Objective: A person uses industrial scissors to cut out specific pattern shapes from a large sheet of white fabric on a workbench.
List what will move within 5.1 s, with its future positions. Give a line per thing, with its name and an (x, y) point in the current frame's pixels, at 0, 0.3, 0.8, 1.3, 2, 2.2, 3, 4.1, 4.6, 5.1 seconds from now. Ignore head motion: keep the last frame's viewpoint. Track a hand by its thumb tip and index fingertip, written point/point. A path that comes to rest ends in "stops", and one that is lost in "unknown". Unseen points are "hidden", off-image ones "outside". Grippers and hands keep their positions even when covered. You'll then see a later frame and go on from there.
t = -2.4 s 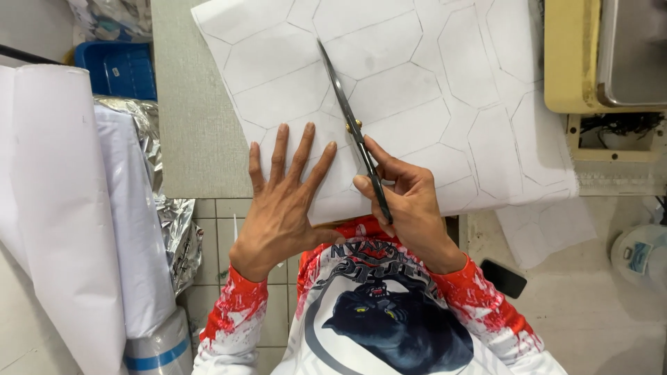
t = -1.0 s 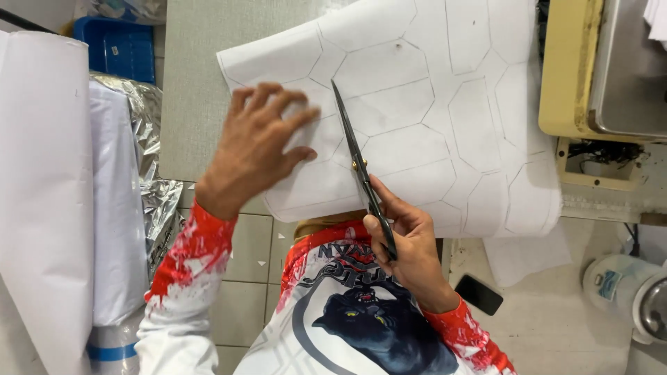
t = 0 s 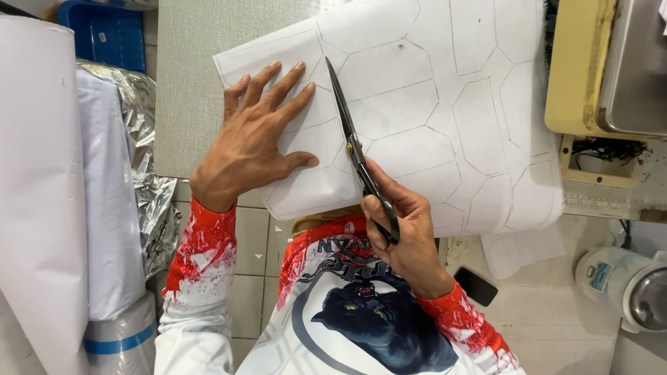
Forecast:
black tailor scissors: (353, 146) (351, 142) (350, 135) (345, 121) (344, 105) (350, 71) (467, 99) (487, 62) stops
large white fabric sheet with drawn patterns: (406, 120) (405, 123) (400, 128) (406, 124) (491, 148) (559, 138) stops
white fabric strip: hidden hidden hidden hidden hidden (293, 131) (242, 65) (25, 132) (341, 268) (453, 223)
left hand: (316, 165)/(315, 86) (315, 165)/(314, 89) (316, 170)/(316, 93) (318, 172)/(316, 96) (315, 179)/(331, 126) (352, 184)/(356, 144) (318, 34)/outside outside (293, 281)/(372, 237) (415, 220)/(438, 165)
right hand: (368, 200)/(367, 158) (367, 196)/(365, 154) (361, 187)/(361, 145) (357, 171)/(359, 131) (354, 149)/(354, 116) (363, 122)/(362, 88) (439, 166)/(471, 123) (483, 133)/(489, 96) (381, 353)/(354, 244) (640, 253)/(648, 255)

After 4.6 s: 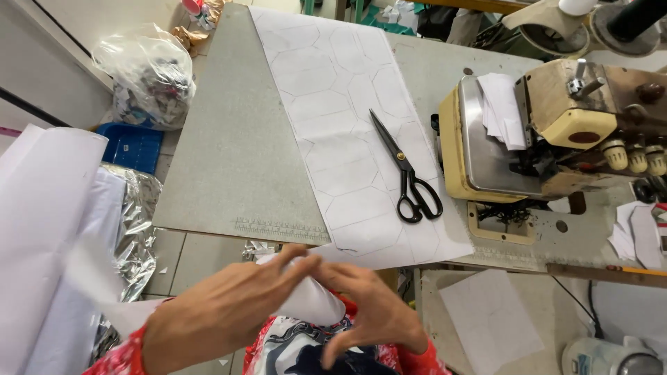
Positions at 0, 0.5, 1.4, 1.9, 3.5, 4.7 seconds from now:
black tailor scissors: (401, 158) (401, 158) (401, 158) (401, 158) (401, 158) (405, 226)
large white fabric sheet with drawn patterns: (352, 144) (352, 144) (416, 152) (385, 147) hidden (335, 174)
white fabric strip: (297, 297) (427, 315) outside outside (525, 360) (525, 360)
left hand: (255, 302)/(319, 261) (327, 212)/(340, 184) (384, 219)/(395, 181) (374, 219)/(386, 179) unknown
right hand: (323, 360)/(304, 265) (590, 329)/(596, 329) outside outside outside (414, 274)/(423, 230)

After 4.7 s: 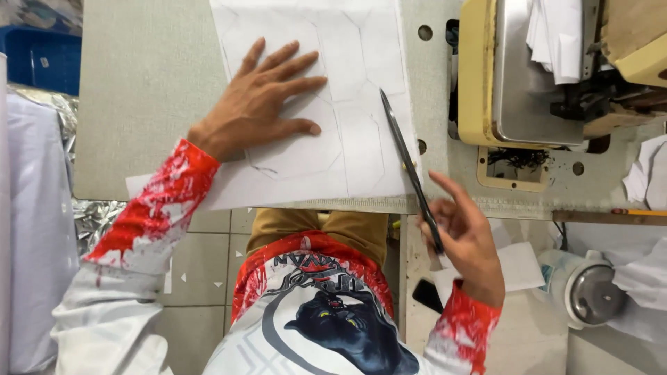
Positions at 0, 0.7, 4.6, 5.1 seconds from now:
black tailor scissors: (410, 167) (425, 253) (430, 215) (424, 250)
left hand: (321, 130)/(328, 77) (314, 112)/(301, 46) (339, 200)/(349, 176) (307, 155)/(291, 107)
right hand: (417, 225)/(430, 171) (448, 311)/(438, 262) (435, 266)/(436, 224) (443, 305)/(436, 260)

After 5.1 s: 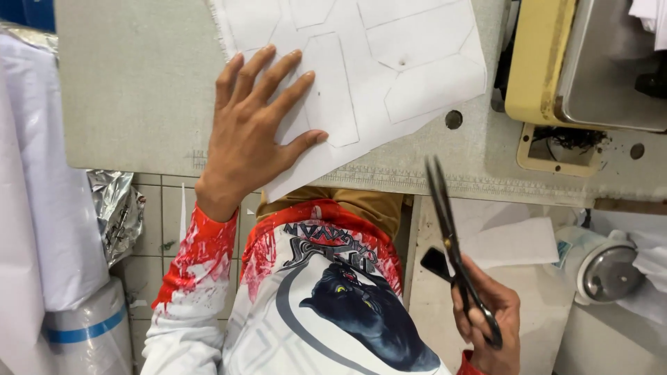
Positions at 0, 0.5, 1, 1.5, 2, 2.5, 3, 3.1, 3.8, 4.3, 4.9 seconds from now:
black tailor scissors: (451, 244) (396, 204) (391, 195) (388, 192) (381, 181) (374, 169) (373, 161) (374, 153) (371, 145) (374, 135) (376, 151)
large white fabric sheet with drawn patterns: (349, 68) (347, 75) (349, 76) (349, 87) (348, 95) (354, 98) (354, 104) (356, 103) (359, 100) (362, 102) (361, 91)
left hand: (330, 132)/(312, 73) (330, 140)/(312, 82) (333, 149)/(316, 88) (336, 169)/(319, 114) (335, 179)/(322, 125) (333, 187)/(327, 135) (327, 196)/(323, 146) (328, 200)/(325, 150) (326, 206)/(325, 160) (324, 219)/(326, 173) (325, 110)/(339, 1)
right hand: (468, 307)/(462, 253) (410, 276)/(408, 217) (397, 263)/(406, 212) (393, 260)/(400, 209) (384, 247)/(390, 197) (376, 230)/(385, 185) (374, 222)/(385, 178) (376, 215)/(385, 171) (368, 205)/(379, 161) (370, 194)/(381, 150) (374, 212)/(388, 166)

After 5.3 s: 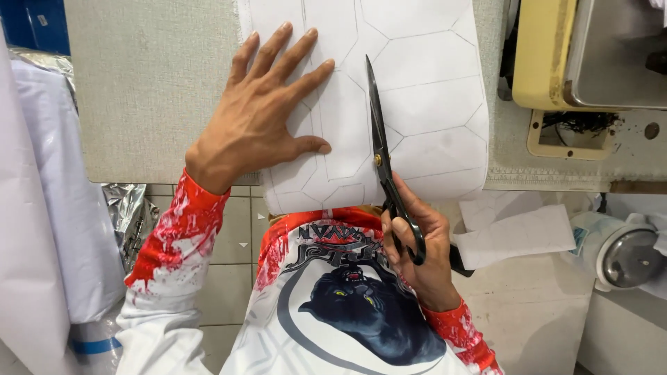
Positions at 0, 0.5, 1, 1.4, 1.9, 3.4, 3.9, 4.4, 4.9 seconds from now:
black tailor scissors: (381, 159) (379, 159) (381, 157) (379, 155) (379, 152) (377, 144) (376, 140) (376, 133) (374, 133)
left hand: (327, 150)/(333, 61) (329, 171)/(334, 86) (336, 186)/(340, 105) (338, 192)/(341, 111) (337, 200)/(342, 121) (335, 201)/(340, 137) (336, 208)/(340, 147) (336, 216)/(342, 157) (315, 179)/(329, 140)
right hand: (392, 219)/(394, 173) (391, 221)/(392, 175) (388, 217)/(394, 173) (393, 215)/(393, 173) (392, 211)/(393, 170) (385, 204)/(389, 160) (386, 199)/(388, 155) (384, 193)/(387, 150) (386, 193)/(385, 150)

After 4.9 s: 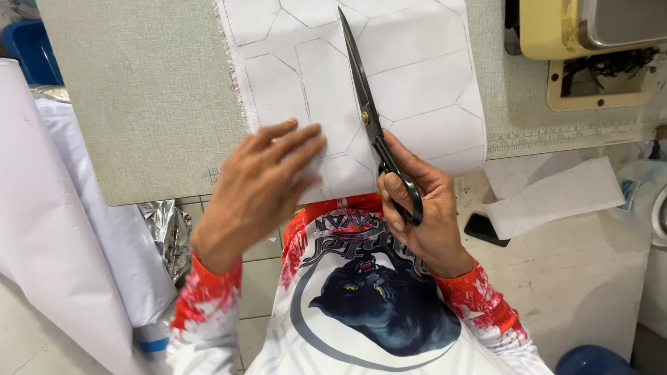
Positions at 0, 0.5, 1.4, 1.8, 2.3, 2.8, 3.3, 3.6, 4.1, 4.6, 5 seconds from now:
large white fabric sheet with drawn patterns: (350, 94) (349, 89) (351, 87) (351, 74) (354, 72) (355, 74) (356, 77) (355, 77) (355, 67) (355, 71) (352, 76)
left hand: (317, 174)/(324, 132) (309, 124)/(315, 57) (317, 139)/(319, 80) (321, 148)/(323, 89) (326, 151)/(327, 93) (326, 156)/(330, 101) (329, 158)/(332, 102) (329, 158)/(332, 103) (328, 160)/(332, 104) (328, 163)/(334, 109) (328, 165)/(332, 111)

